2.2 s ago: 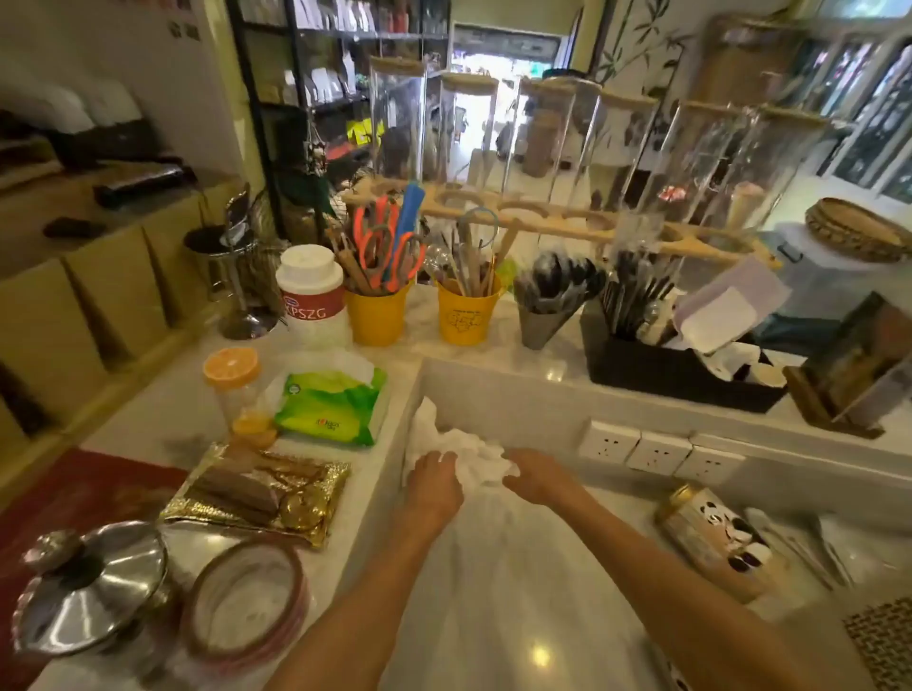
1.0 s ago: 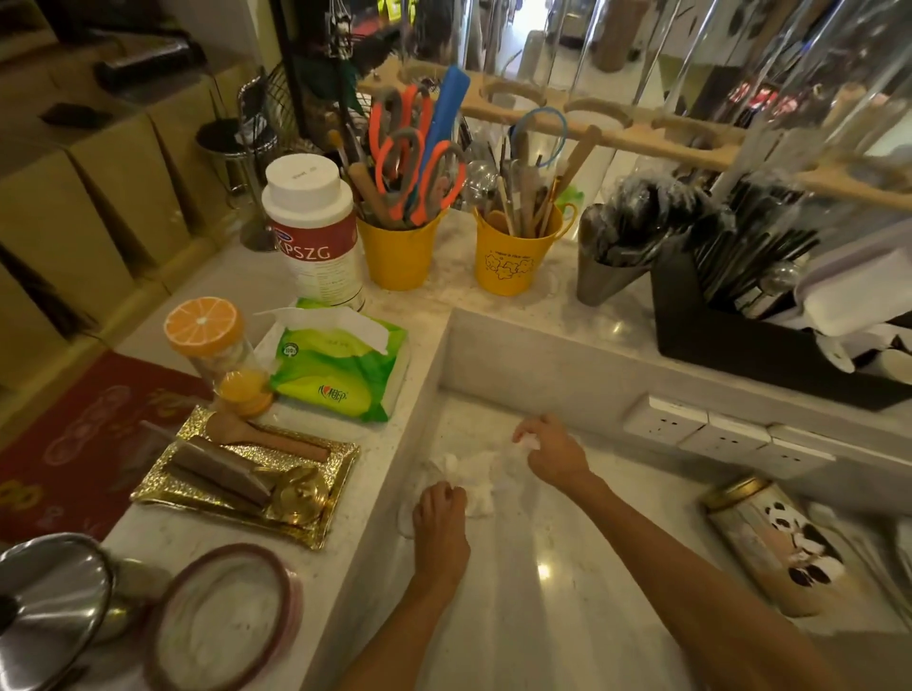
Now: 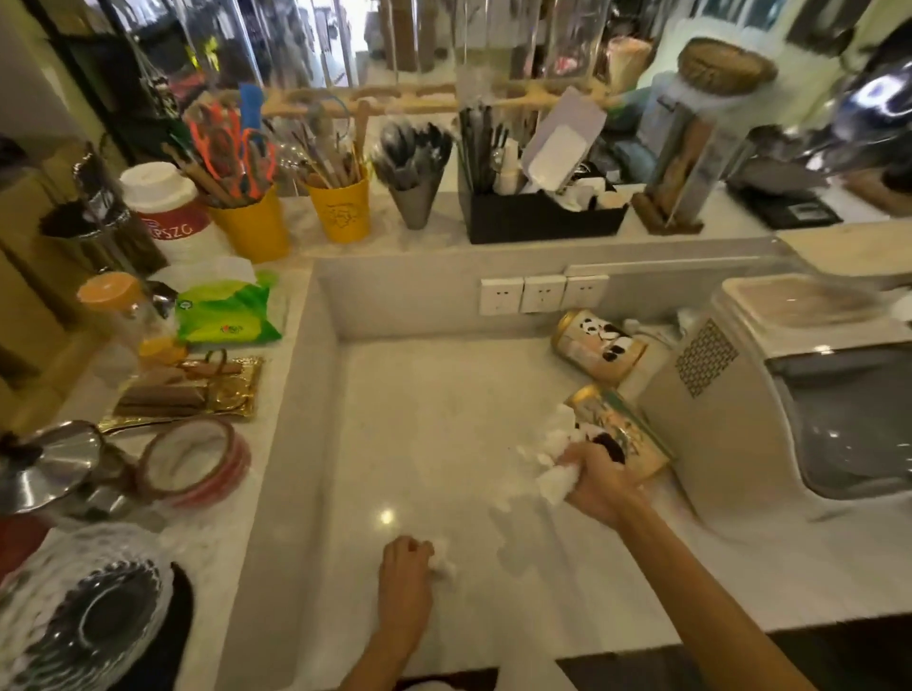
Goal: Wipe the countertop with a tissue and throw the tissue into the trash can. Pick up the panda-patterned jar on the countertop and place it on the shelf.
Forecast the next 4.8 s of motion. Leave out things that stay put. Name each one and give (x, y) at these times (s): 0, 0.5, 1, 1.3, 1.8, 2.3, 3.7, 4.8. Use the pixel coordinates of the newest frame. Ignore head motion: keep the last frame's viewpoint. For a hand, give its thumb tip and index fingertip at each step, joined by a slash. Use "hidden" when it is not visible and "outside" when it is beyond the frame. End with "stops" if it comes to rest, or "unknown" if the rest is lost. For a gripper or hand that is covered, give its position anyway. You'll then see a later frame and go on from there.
small crumpled white tissue: (440, 558) outside outside outside outside outside stops
large crumpled white tissue: (557, 459) (455, 681) outside outside outside outside stops
gold panda-patterned jar: (621, 432) (621, 432) hidden hidden hidden hidden (599, 439) (474, 669)
left hand: (426, 568)/(436, 551) outside outside outside outside outside (583, 493)/(574, 487) outside
right hand: (560, 466)/(549, 447) outside/(440, 670) outside outside outside outside (658, 431)/(649, 424) (514, 640)/(495, 617)

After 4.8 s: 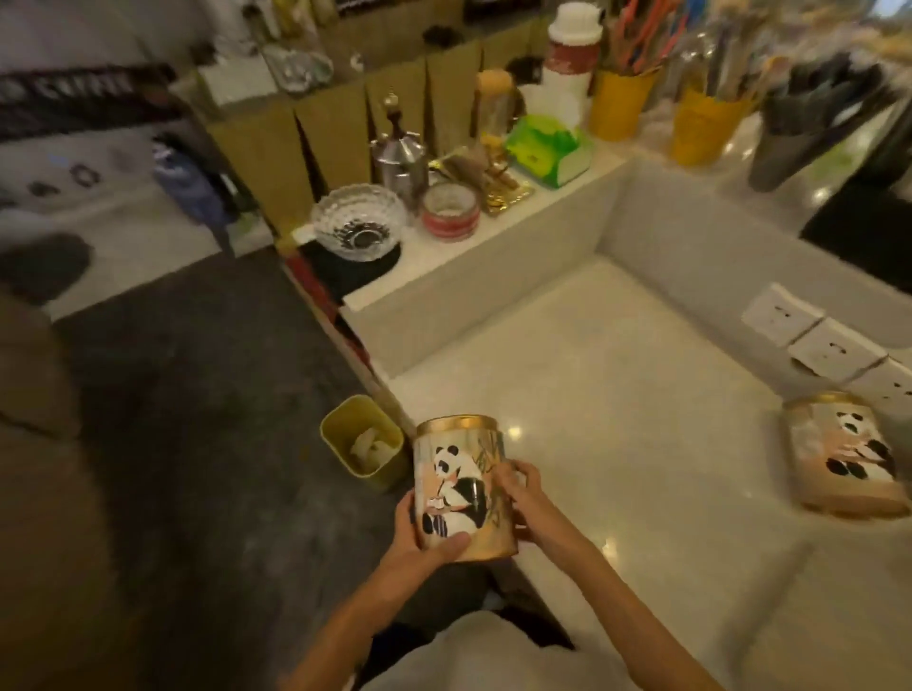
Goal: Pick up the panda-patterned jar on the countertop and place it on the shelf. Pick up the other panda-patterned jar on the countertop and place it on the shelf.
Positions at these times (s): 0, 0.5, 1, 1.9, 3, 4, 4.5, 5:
gold panda-patterned jar: (463, 489) outside hidden hidden hidden hidden hidden hidden
left hand: (469, 543)/(422, 486) outside unknown
right hand: (495, 463)/(501, 461) outside unknown

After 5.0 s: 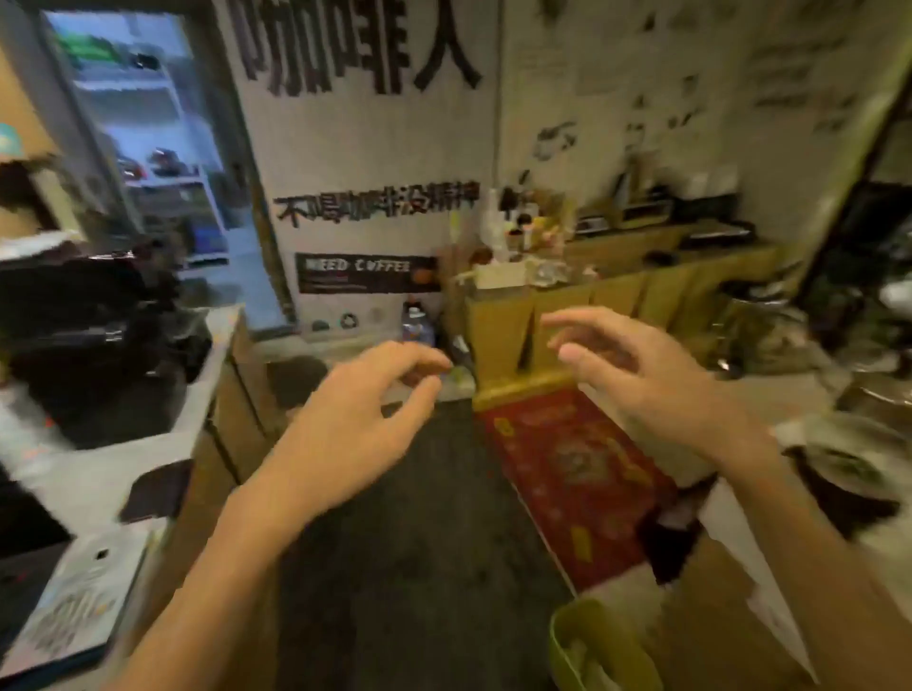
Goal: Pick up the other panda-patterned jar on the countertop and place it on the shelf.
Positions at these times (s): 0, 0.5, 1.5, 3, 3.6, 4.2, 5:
left hand: (438, 382)/(455, 367) outside outside outside outside outside unknown
right hand: (558, 348)/(536, 321) outside outside outside outside outside unknown

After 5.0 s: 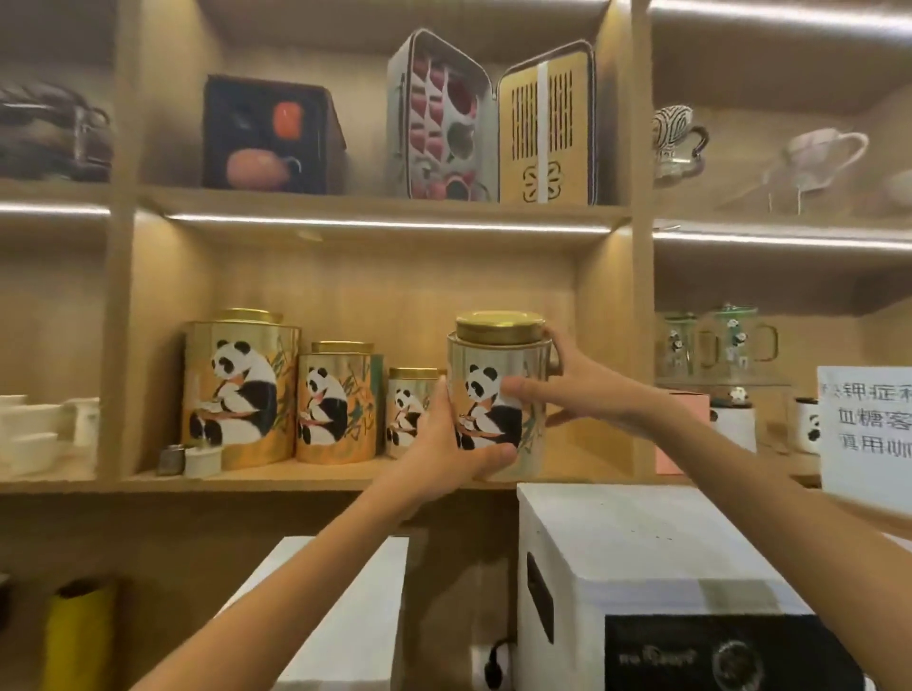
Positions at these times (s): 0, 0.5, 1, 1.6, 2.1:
smaller gold panda-patterned jar: (499, 396) (504, 412) (486, 415) stops
left hand: (518, 447)/(464, 370) (510, 441)/(482, 419) (493, 440)/(467, 431) (484, 434)/(462, 434) (479, 439)/(462, 436)
right hand: (497, 385)/(522, 321) (498, 400)/(522, 368) (486, 404)/(504, 391) (481, 433)/(499, 411) (479, 436)/(493, 411)

